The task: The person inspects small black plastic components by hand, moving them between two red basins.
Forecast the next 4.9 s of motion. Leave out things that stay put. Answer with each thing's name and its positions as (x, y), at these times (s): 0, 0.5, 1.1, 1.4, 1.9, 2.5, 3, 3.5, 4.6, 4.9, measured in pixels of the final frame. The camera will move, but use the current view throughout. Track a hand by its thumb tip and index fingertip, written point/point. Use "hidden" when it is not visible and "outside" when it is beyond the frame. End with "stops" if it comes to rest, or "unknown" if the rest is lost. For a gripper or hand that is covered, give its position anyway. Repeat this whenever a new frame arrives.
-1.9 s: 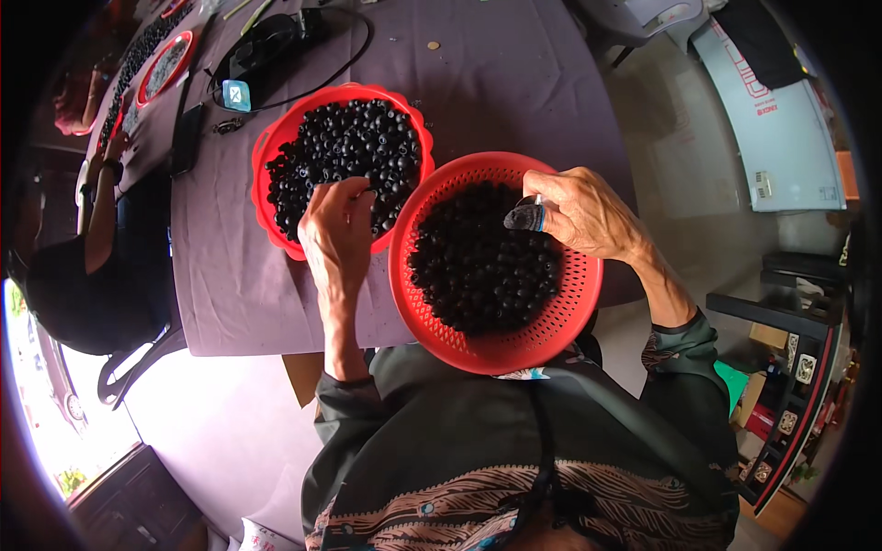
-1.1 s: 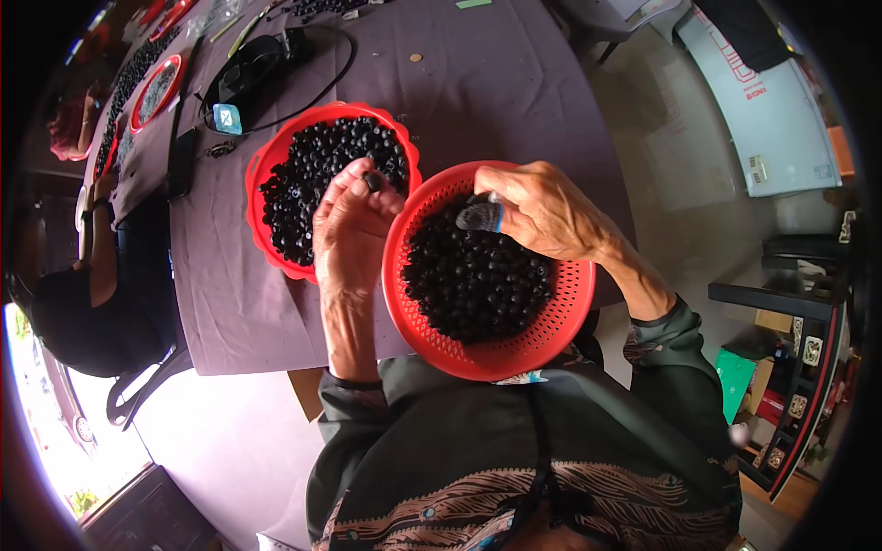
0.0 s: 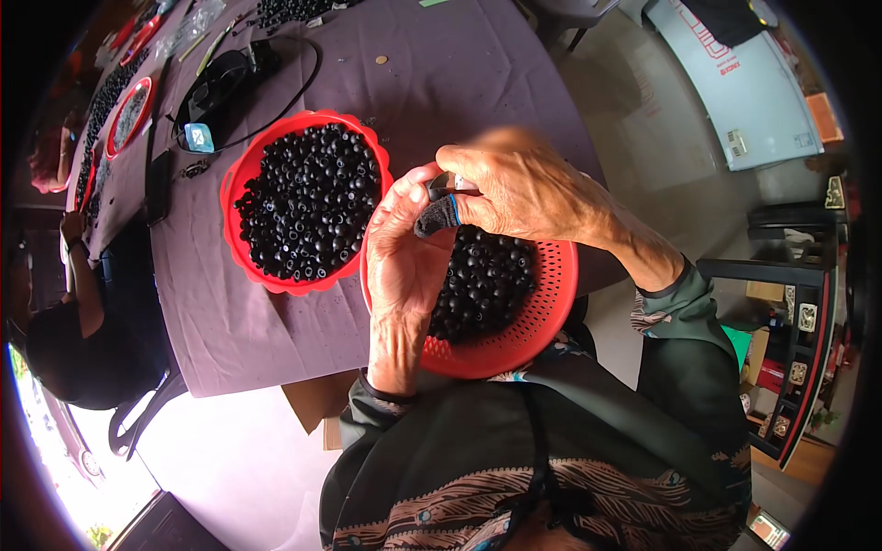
small trimming knife: (458, 186) (453, 190) (459, 189) (458, 192) (461, 191) (458, 190) (462, 188) (476, 194) (486, 190) (485, 191)
left hand: (412, 194)/(428, 170) (415, 199)/(425, 175) (419, 211)/(422, 178) (413, 206)/(415, 176) (417, 204)/(419, 175) (417, 206)/(421, 177) (413, 200)/(418, 174) (422, 198)/(432, 178) (366, 210)/(365, 195) (350, 196)/(349, 183)
right hand: (459, 202)/(476, 180) (465, 199)/(474, 186) (461, 210)/(469, 181) (459, 209)/(470, 185) (465, 205)/(474, 181) (463, 207)/(473, 180) (463, 200)/(473, 180) (483, 204)/(477, 189) (481, 205)/(494, 184) (475, 211)/(499, 188)

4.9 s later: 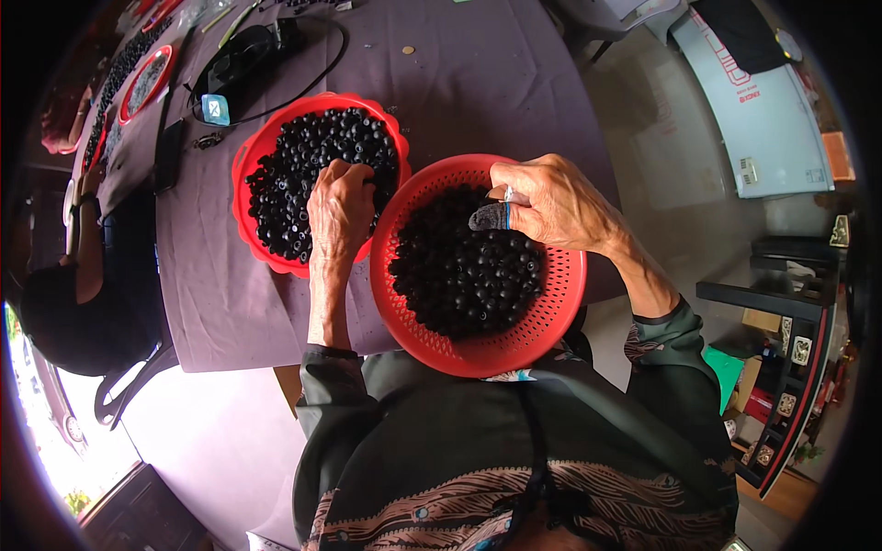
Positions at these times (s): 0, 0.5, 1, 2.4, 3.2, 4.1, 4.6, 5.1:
small trimming knife: (504, 194) (463, 189) (471, 190) (479, 197) (475, 198) (498, 203) (506, 206) (467, 193)
small black plastic cap: hidden (403, 184) (449, 200) (455, 203) (452, 201) (478, 210) hidden hidden
left hand: (366, 183)/(366, 169) (378, 187)/(395, 163) (429, 204)/(441, 175) (432, 204)/(443, 178) (427, 204)/(438, 178) (468, 214)/(471, 204) (351, 220)/(343, 211) (359, 202)/(363, 187)
right hand: (493, 213)/(518, 193) (457, 211)/(472, 185) (473, 213)/(486, 187) (477, 211)/(490, 186) (475, 213)/(486, 187) (489, 218)/(507, 193) (502, 221)/(520, 202) (466, 211)/(471, 192)

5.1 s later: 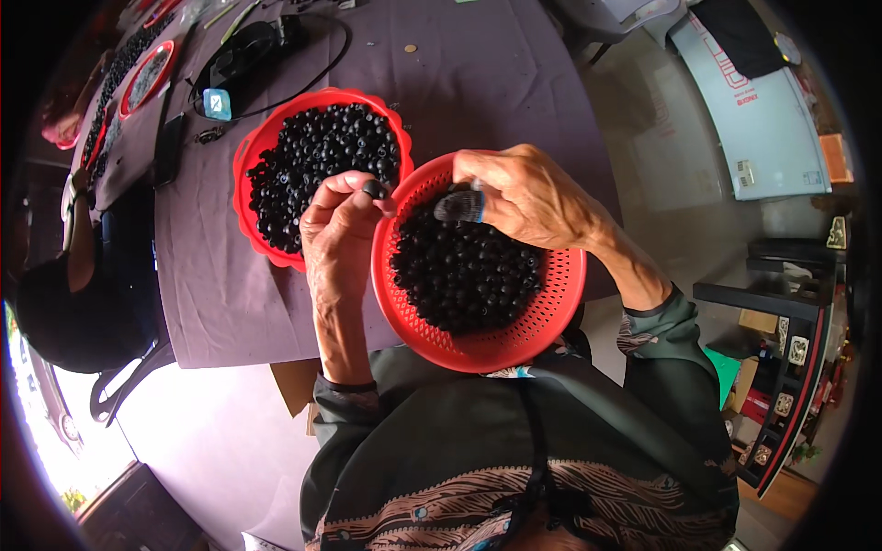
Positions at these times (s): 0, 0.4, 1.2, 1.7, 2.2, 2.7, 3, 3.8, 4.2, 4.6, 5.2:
small trimming knife: (469, 186) (472, 176) (483, 191) (487, 193) (484, 193) (487, 192) (481, 193) (487, 193) (485, 196) (488, 190) (480, 197)
small black plastic cap: (373, 189) (436, 190) (462, 203) stops
left hand: (362, 194)/(365, 179) (426, 198)/(426, 169) (454, 212)/(451, 182) (457, 210)/(453, 183) (445, 204)/(447, 180) (442, 203)/(447, 180) (438, 202)/(443, 179) (449, 203)/(449, 182) (450, 205)/(451, 181) (441, 205)/(444, 183) (448, 202)/(448, 180)
right hand: (467, 204)/(473, 185) (477, 193)/(476, 176) (490, 209)/(498, 184) (496, 208)/(498, 187) (495, 207)/(493, 189) (488, 207)/(501, 185) (476, 212)/(493, 186) (491, 208)/(500, 188) (490, 211)/(502, 190) (487, 210)/(502, 184) (487, 210)/(495, 190)

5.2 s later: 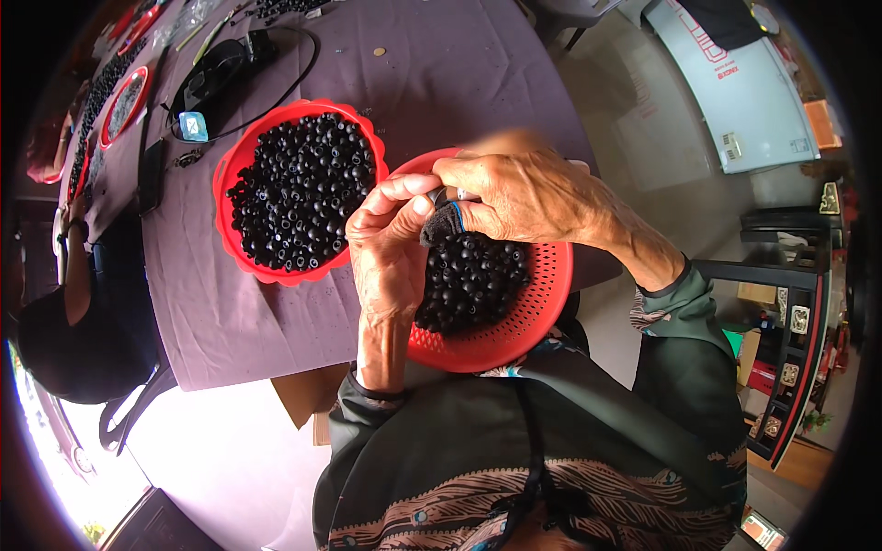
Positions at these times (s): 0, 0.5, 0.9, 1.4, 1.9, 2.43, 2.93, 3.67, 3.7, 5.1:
small trimming knife: (458, 194) (458, 192) (478, 190) (480, 192) (454, 187) (454, 190) (456, 189) (487, 191) (488, 188) (448, 181)
left hand: (423, 202)/(422, 180) (422, 202)/(424, 178) (440, 192)/(437, 180) (405, 186)/(412, 178) (408, 196)/(417, 175) (412, 195)/(419, 176) (410, 194)/(421, 175) (325, 204)/(324, 189) (323, 206)/(320, 191) (401, 192)/(414, 167)
right hand: (466, 206)/(472, 185) (462, 207)/(471, 184) (488, 191)/(479, 179) (471, 204)/(482, 184) (450, 203)/(462, 181) (453, 204)/(459, 186) (455, 204)/(464, 183) (472, 218)/(502, 186) (473, 217)/(503, 186) (449, 204)/(464, 174)

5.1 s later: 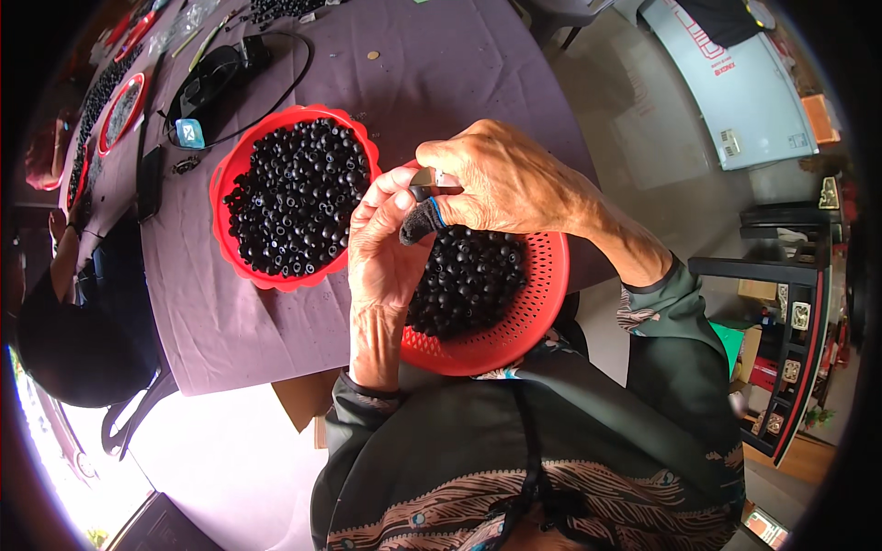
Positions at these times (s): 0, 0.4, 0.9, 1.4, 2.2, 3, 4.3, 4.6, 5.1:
small trimming knife: (440, 185) (445, 188) (446, 190) (449, 189) (450, 188) (450, 191) (478, 194) (488, 194) (480, 201)
left hand: (393, 197)/(406, 171) (408, 201)/(413, 172) (406, 201)/(410, 175) (408, 201)/(413, 174) (406, 204)/(411, 174) (406, 204)/(412, 176) (452, 228)/(453, 215) (365, 220)/(358, 205) (323, 217)/(327, 200)
right hand: (441, 207)/(456, 177) (447, 210)/(464, 183) (452, 203)/(459, 183) (450, 205)/(463, 179) (449, 206)/(466, 178) (450, 207)/(466, 182) (458, 225)/(481, 186) (466, 226)/(492, 190) (483, 214)/(490, 195)

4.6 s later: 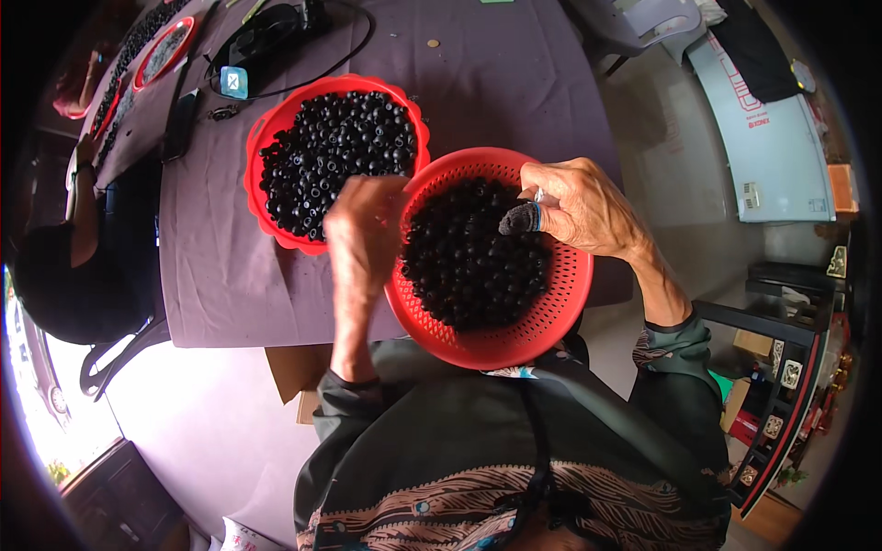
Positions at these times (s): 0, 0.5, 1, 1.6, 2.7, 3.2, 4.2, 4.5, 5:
small trimming knife: (536, 196) (525, 201) (518, 192) (486, 170) (497, 179) (493, 182) (522, 187) (526, 193) (508, 187)
small black plastic cap: hidden hidden hidden (450, 169) (479, 179) (475, 180) hidden hidden hidden
left hand: (408, 198)/(403, 182) (360, 188)/(367, 173) (356, 185)/(363, 171) (423, 166)/(445, 150) (459, 179)/(470, 160) (455, 182)/(464, 161) (483, 206)/(482, 194) (370, 186)/(370, 166) (364, 161)/(369, 151)
right hand: (511, 222)/(539, 194) (525, 214)/(535, 198) (505, 213)/(520, 193) (482, 198)/(500, 173) (495, 197)/(516, 175) (488, 191)/(510, 178) (497, 212)/(530, 180) (502, 214)/(537, 191) (494, 204)/(512, 187)

